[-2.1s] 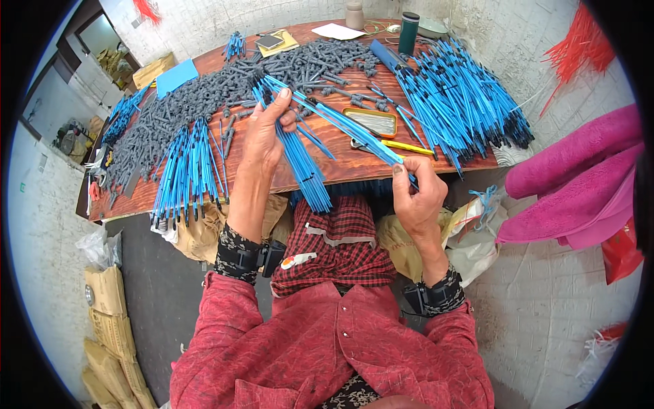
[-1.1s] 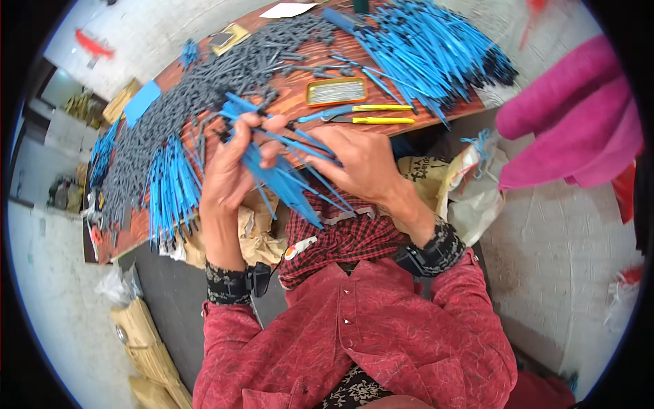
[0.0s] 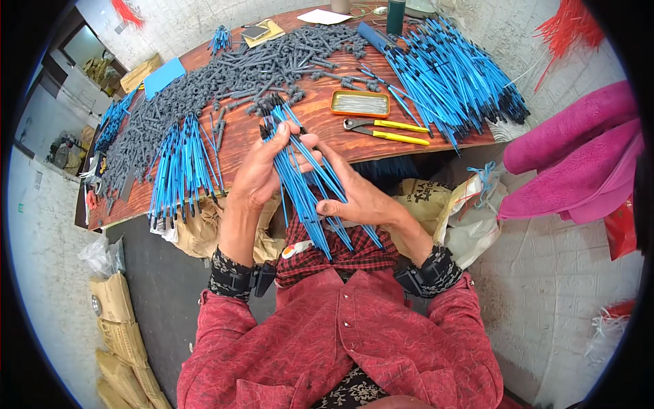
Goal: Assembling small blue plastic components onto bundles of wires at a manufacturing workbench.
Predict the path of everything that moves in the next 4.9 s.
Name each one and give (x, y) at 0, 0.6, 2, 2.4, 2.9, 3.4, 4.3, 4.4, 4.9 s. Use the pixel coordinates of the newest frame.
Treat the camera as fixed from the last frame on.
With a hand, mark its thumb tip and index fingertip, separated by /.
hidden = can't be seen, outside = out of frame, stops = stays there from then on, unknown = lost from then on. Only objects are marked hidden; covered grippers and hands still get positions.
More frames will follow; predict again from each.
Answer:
bundle of blue ribs with black tips: (296, 184) (315, 203) (296, 206) (296, 212) (299, 213) (300, 214) (288, 200) stops
left hand: (280, 126)/(295, 128) (320, 168)/(328, 154) (305, 182)/(308, 174) (304, 191)/(307, 185) (309, 197)/(313, 192) (307, 191)/(312, 190) (285, 176)/(290, 172) (285, 176)/(290, 172) (279, 178)/(284, 174)
right hand: (319, 207)/(325, 141) (304, 215)/(302, 195) (294, 169)/(293, 167) (289, 175)/(289, 177) (287, 172)/(296, 180) (289, 167)/(287, 174) (429, 103)/(436, 106) (431, 99)/(437, 102) (438, 97)/(432, 100)

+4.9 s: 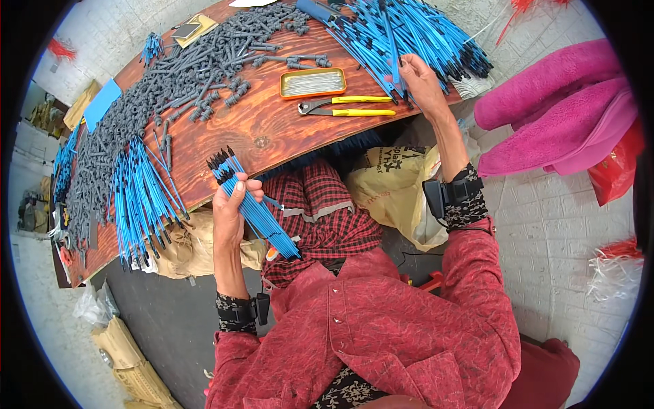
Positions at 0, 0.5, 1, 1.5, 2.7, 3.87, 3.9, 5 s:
bundle of blue ribs with black tips: (253, 207) (254, 206) (251, 209) (252, 210) (257, 217) (271, 221) stops
small handful of blue ribs: (392, 49) (282, 175) (270, 179) (272, 183) (265, 204) hidden hidden hidden
left hand: (241, 183)/(245, 176) (237, 176)/(241, 169) (232, 180)/(236, 171) (235, 179)/(239, 168) (245, 193)/(249, 176) (279, 200)/(280, 187) (281, 201)/(281, 188) (274, 202)/(274, 192)
right hand: (397, 61)/(391, 65) (331, 195)/(322, 174) (321, 201)/(323, 198) (317, 203)/(324, 200) (303, 220)/(300, 203) (259, 172)/(260, 159) (259, 172)/(260, 161) (255, 181)/(240, 174)

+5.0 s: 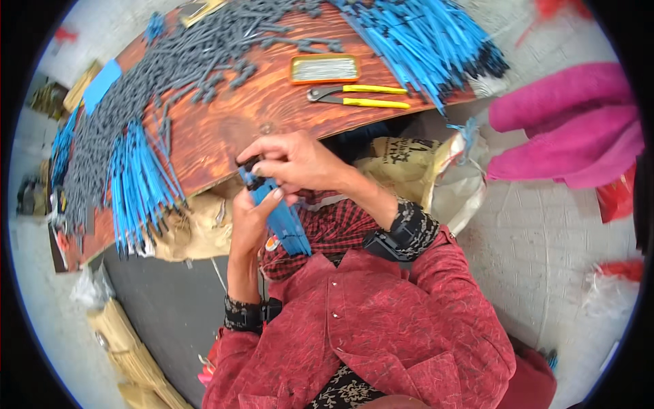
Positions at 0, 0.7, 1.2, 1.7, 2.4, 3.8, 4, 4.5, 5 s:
bundle of blue ribs with black tips: (276, 208) (281, 203) (281, 203) (283, 198) (286, 206) (284, 154) stops
left hand: (280, 190)/(281, 179) (292, 184)/(294, 175) (291, 181)/(294, 175) (294, 177)/(296, 169) (298, 202)/(304, 185) (291, 124)/(293, 111) (288, 128)/(290, 115) (292, 142)/(294, 129) (295, 150)/(296, 136)
right hand: (262, 168)/(246, 160) (275, 160)/(270, 153) (275, 159)/(272, 152) (278, 154)/(275, 147) (306, 132)/(293, 119) (280, 192)/(269, 186) (283, 196)/(275, 191) (282, 195)/(275, 186) (287, 189)/(281, 180)

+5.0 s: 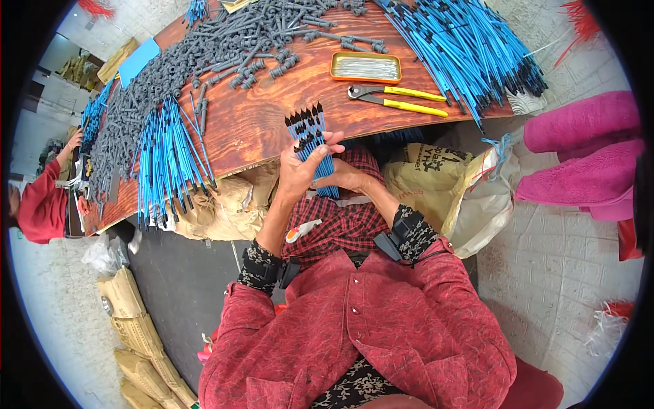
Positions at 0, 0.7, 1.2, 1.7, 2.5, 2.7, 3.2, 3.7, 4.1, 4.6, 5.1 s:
thin metal wire pin: hidden hidden hidden (355, 63) (344, 84) (337, 102) (334, 102) (332, 102) (326, 105) (325, 108) (321, 110)
right hand: (314, 185)/(309, 175) (324, 193)/(321, 166) (370, 80)/(363, 77) (364, 62)/(364, 60) (354, 83)/(345, 79) (346, 104)/(332, 100) (344, 105)/(329, 101) (340, 103)/(327, 98) (336, 102)/(327, 97) (332, 107)/(325, 103) (332, 112)/(326, 106)

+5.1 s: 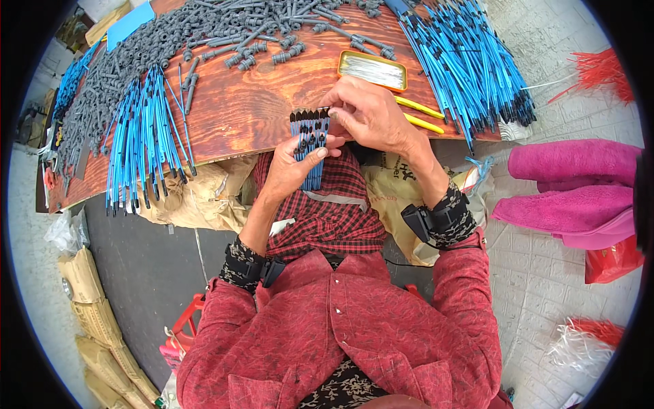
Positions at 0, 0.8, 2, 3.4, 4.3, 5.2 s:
right hand: (339, 113)/(334, 105) (335, 115)/(330, 107) (324, 116)/(311, 108) (335, 120)/(298, 104) (323, 115)/(295, 109) (312, 112)/(294, 106)

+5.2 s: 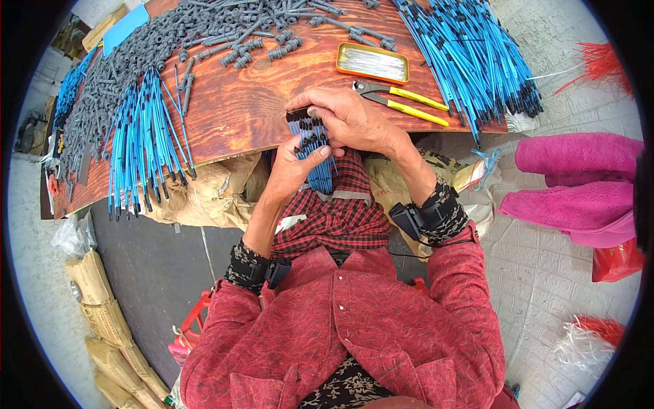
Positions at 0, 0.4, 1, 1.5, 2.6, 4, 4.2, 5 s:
right hand: (311, 108)/(292, 102) (321, 111)/(308, 99) (336, 111)/(332, 105) (337, 114)/(334, 108) (333, 120)/(335, 113) (326, 136)/(322, 114) (323, 132)/(320, 115) (318, 121)/(314, 110)

